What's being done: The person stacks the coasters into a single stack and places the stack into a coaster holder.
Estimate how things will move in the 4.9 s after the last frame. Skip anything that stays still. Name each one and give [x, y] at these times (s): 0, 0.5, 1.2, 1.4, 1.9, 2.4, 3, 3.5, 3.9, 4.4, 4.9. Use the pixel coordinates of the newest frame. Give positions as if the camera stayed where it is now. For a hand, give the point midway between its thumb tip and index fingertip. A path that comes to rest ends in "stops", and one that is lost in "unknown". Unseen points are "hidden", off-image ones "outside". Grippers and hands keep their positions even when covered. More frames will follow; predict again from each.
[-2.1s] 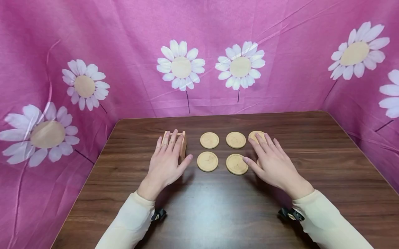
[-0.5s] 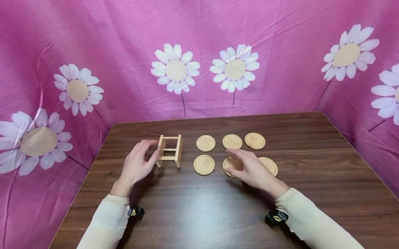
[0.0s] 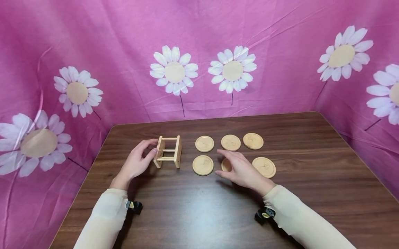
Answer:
round wooden coaster: [203, 165] [203, 165] [202, 165] [202, 165] [206, 165] [214, 163] [226, 164] [232, 165] stops
right hand: [221, 162] [213, 164] [206, 167] [207, 167] [211, 165] [219, 163] [232, 165] [237, 166] [237, 167] [235, 159] [226, 152]

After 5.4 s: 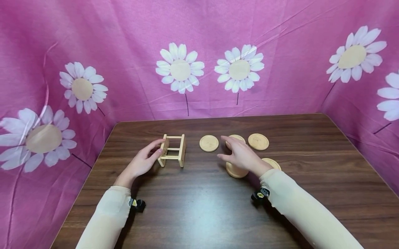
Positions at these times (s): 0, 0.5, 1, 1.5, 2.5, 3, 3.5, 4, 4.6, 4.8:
round wooden coaster: [209, 143] [209, 143] [209, 143] [208, 143] [211, 144] [217, 148] [226, 154] [234, 158] [238, 164] [238, 165]
right hand: [224, 146] [220, 143] [215, 141] [214, 142] [216, 143] [223, 147] [232, 156] [241, 159] [244, 165] [245, 165]

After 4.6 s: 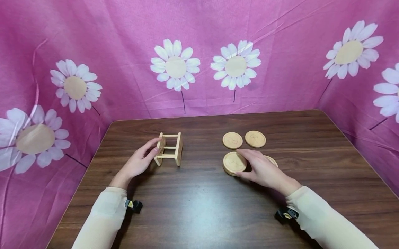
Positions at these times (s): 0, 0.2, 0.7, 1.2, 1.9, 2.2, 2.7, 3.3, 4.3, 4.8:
right hand: [241, 163] [241, 163] [243, 159] [245, 149] [246, 141] [243, 139] [240, 140] [239, 140] [242, 139] [245, 143]

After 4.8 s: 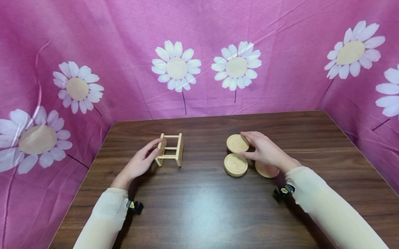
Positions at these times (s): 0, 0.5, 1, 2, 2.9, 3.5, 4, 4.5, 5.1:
round wooden coaster: [238, 144] [238, 150] [236, 159] stops
round wooden coaster: [266, 168] [266, 168] [266, 168] [266, 168] [266, 168] [266, 168] [267, 166] [266, 163] [260, 161]
right hand: [246, 144] [246, 151] [245, 160] [247, 163] [268, 165] [274, 167] [274, 167] [274, 165] [267, 162]

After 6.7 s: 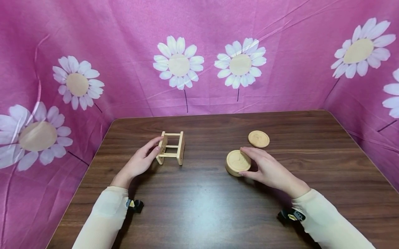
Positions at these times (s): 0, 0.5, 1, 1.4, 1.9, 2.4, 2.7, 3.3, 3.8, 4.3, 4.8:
round wooden coaster: [259, 139] [259, 139] [259, 139] [259, 139] [259, 139] [259, 139] [259, 139] [259, 141] [259, 144] [255, 149] [246, 155]
right hand: [247, 162] [247, 160] [259, 151] [265, 143] [264, 139] [265, 137] [265, 138] [265, 140] [266, 143] [261, 149] [252, 156]

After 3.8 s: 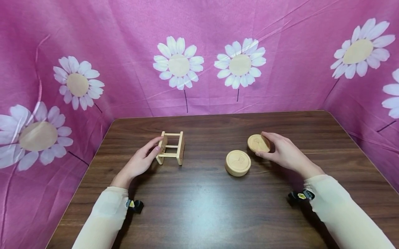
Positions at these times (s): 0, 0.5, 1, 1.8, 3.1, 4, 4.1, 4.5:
round wooden coaster: [259, 145] [254, 149] [245, 155] [238, 160] stops
right hand: [265, 143] [261, 149] [251, 156] [244, 160] [252, 163] [249, 163] stops

